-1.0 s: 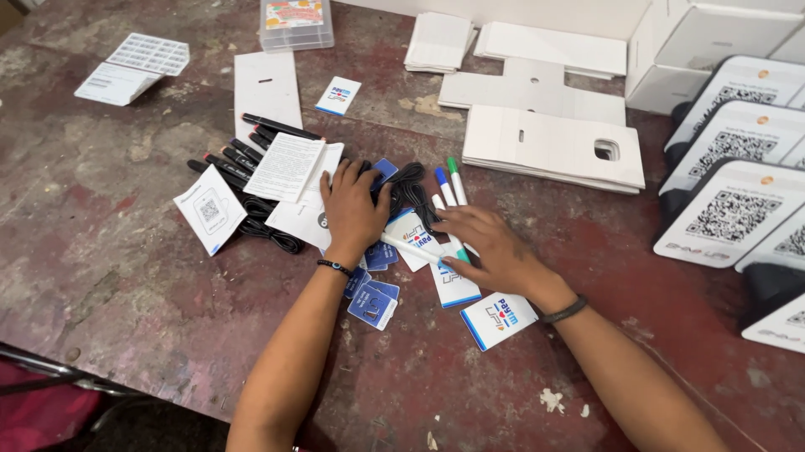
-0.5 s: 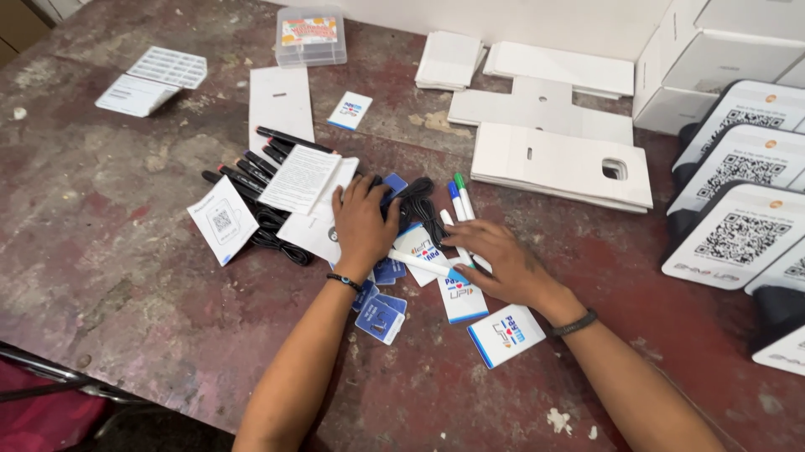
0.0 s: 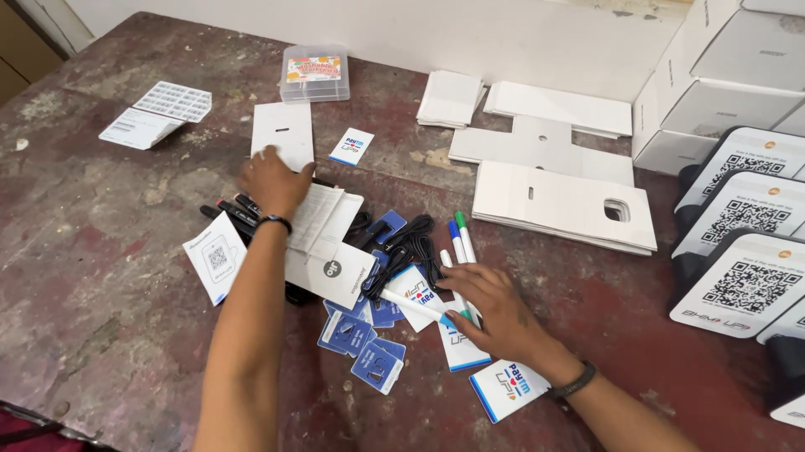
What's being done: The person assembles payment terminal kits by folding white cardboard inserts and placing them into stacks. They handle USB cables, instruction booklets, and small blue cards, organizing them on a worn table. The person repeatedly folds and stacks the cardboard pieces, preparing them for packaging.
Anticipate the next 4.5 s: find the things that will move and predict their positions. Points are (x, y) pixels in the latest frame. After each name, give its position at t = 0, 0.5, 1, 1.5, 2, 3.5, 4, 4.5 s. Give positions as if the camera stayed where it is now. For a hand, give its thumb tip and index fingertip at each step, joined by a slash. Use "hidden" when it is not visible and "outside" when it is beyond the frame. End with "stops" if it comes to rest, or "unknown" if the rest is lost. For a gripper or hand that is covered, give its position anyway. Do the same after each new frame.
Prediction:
white cardboard insert: (282, 134) (280, 135) (301, 114) (526, 122) (562, 193) (511, 237) (558, 202) (565, 183)
black marker: (304, 186) (304, 186) (320, 178) (389, 125) stops
left hand: (313, 169)/(274, 150) (317, 168)/(256, 150) (324, 138)/(237, 108) (474, 203)/(433, 117) (495, 233)/(494, 179) (468, 218)/(494, 216) (472, 208)/(463, 185) (489, 225)/(465, 175)
right hand: (448, 316)/(441, 284) (447, 314)/(438, 282) (448, 313)/(440, 283) (513, 290)/(508, 239) (610, 221)/(616, 206) (584, 225)/(576, 209) (648, 221)/(624, 205) (635, 218)/(666, 203)

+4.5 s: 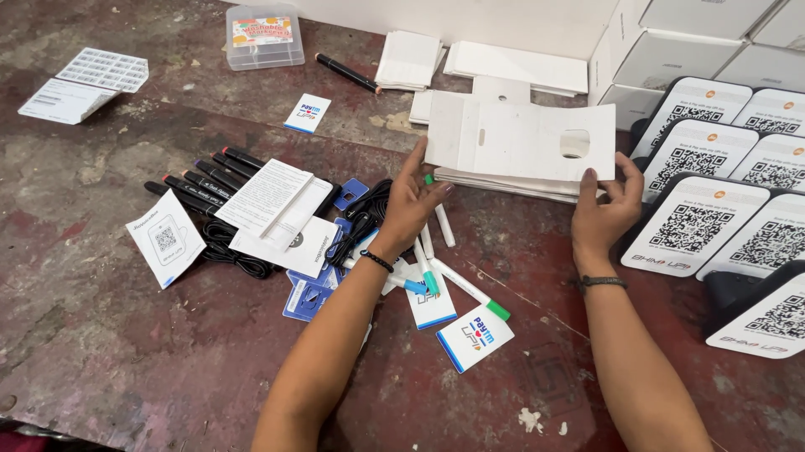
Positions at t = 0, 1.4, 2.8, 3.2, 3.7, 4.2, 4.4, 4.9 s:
white cardboard insert: (522, 141) (521, 159) (515, 168) stops
white QR code leaflet: (165, 239) (165, 239) (165, 239) (157, 242) (198, 229) (255, 211) stops
printed instruction booklet: (264, 197) (264, 197) (264, 197) (262, 200) (303, 211) (366, 220) (346, 219) (308, 222)
white booklet with round logo: (289, 244) (289, 244) (289, 244) (294, 246) (309, 264) (315, 272) stops
white marker with green cap: (469, 289) (469, 289) (469, 289) (463, 298) (455, 312) (447, 310) stops
white marker with teal cap: (424, 264) (424, 264) (424, 264) (416, 260) (406, 255) (397, 250) (402, 248) (393, 243)
white marker with light blue cap: (399, 281) (399, 281) (399, 281) (378, 281) (387, 283) (397, 286) stops
white marker with dark blue cap: (425, 235) (425, 235) (425, 235) (425, 235) (364, 214) (368, 215) stops
coiled black USB cable: (360, 216) (360, 216) (360, 216) (360, 216) (342, 230) (348, 262) (363, 255) (352, 235)
left hand: (450, 188)/(424, 137) (458, 200)/(432, 152) (394, 197)/(400, 181) (257, 214)/(202, 202) (288, 225)/(252, 205) (329, 239)/(327, 225) (303, 221)/(300, 208) (301, 234)/(242, 207)
right hand: (590, 174)/(617, 158) (584, 186)/(600, 175) (581, 193)/(589, 173) (384, 300)/(364, 259) (369, 286)/(356, 261) (387, 255)/(378, 236) (387, 251)/(382, 233) (385, 247)/(379, 236)

